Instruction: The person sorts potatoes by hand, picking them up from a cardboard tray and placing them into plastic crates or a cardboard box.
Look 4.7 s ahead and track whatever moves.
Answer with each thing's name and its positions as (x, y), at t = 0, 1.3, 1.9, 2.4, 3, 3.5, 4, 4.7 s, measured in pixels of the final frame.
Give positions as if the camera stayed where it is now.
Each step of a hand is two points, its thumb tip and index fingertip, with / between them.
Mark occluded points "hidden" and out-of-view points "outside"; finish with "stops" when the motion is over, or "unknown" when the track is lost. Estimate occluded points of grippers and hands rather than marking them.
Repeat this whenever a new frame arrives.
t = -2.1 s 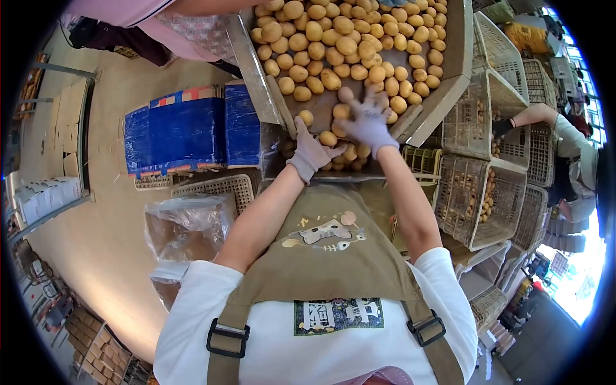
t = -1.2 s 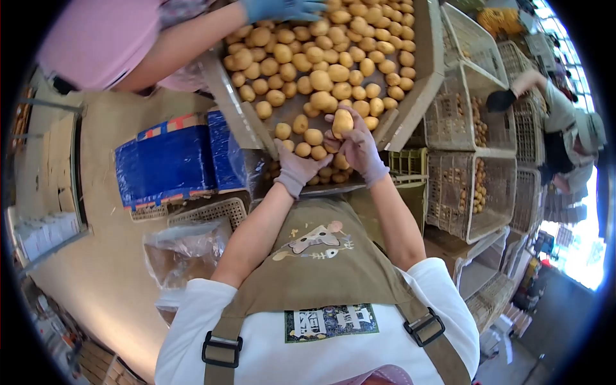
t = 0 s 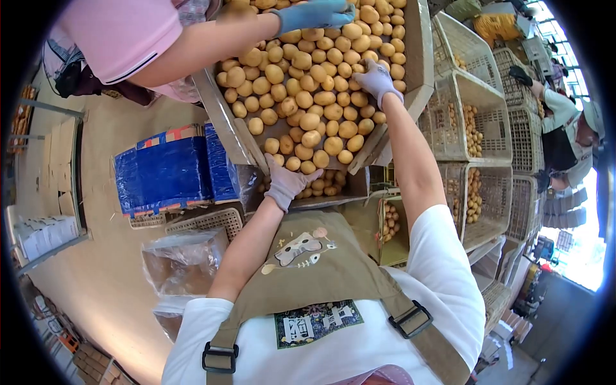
large yellow potato: (368, 61) (406, 114) (411, 116) (411, 116) (410, 117) (397, 119) (391, 118) (382, 116)
right hand: (354, 76)/(364, 63) (407, 120)/(416, 107) (417, 119)/(422, 108) (416, 121)/(420, 111) (413, 118)/(420, 108) (386, 122)/(399, 106) (378, 125)/(389, 107) (370, 123)/(377, 107)

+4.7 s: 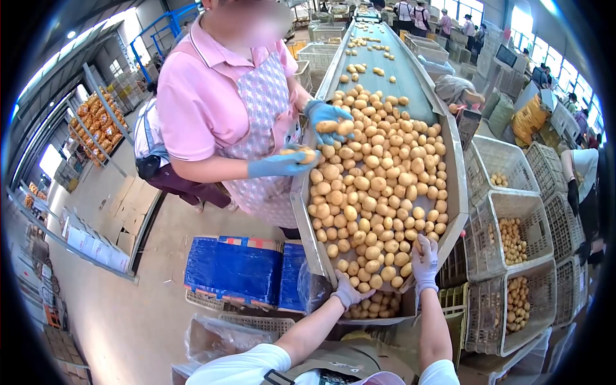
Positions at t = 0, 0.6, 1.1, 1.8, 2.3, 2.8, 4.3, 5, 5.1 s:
large yellow potato: (424, 243) (429, 243) (427, 241) (423, 243) (424, 242) (465, 255) (511, 242) (553, 220) (553, 217)
right hand: (416, 249)/(420, 236) (420, 246)/(438, 232) (420, 246)/(432, 233) (414, 251)/(421, 234) (416, 250)/(420, 234) (452, 255)/(458, 247) (507, 246)/(520, 234) (545, 225)/(564, 221) (545, 221)/(564, 216)

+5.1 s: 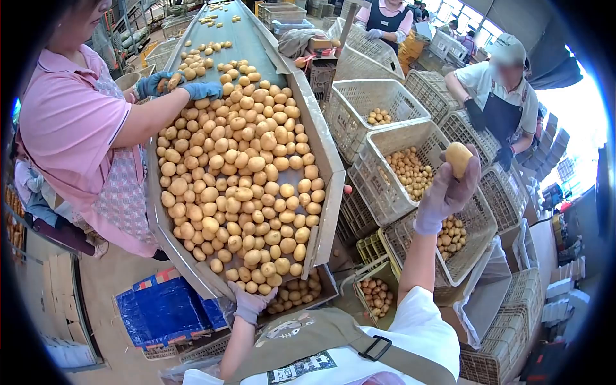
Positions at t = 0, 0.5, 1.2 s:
large yellow potato: (458, 159) (512, 190) hidden
right hand: (445, 166)/(475, 156) (457, 129)/(488, 114) (279, 291)/(266, 284)

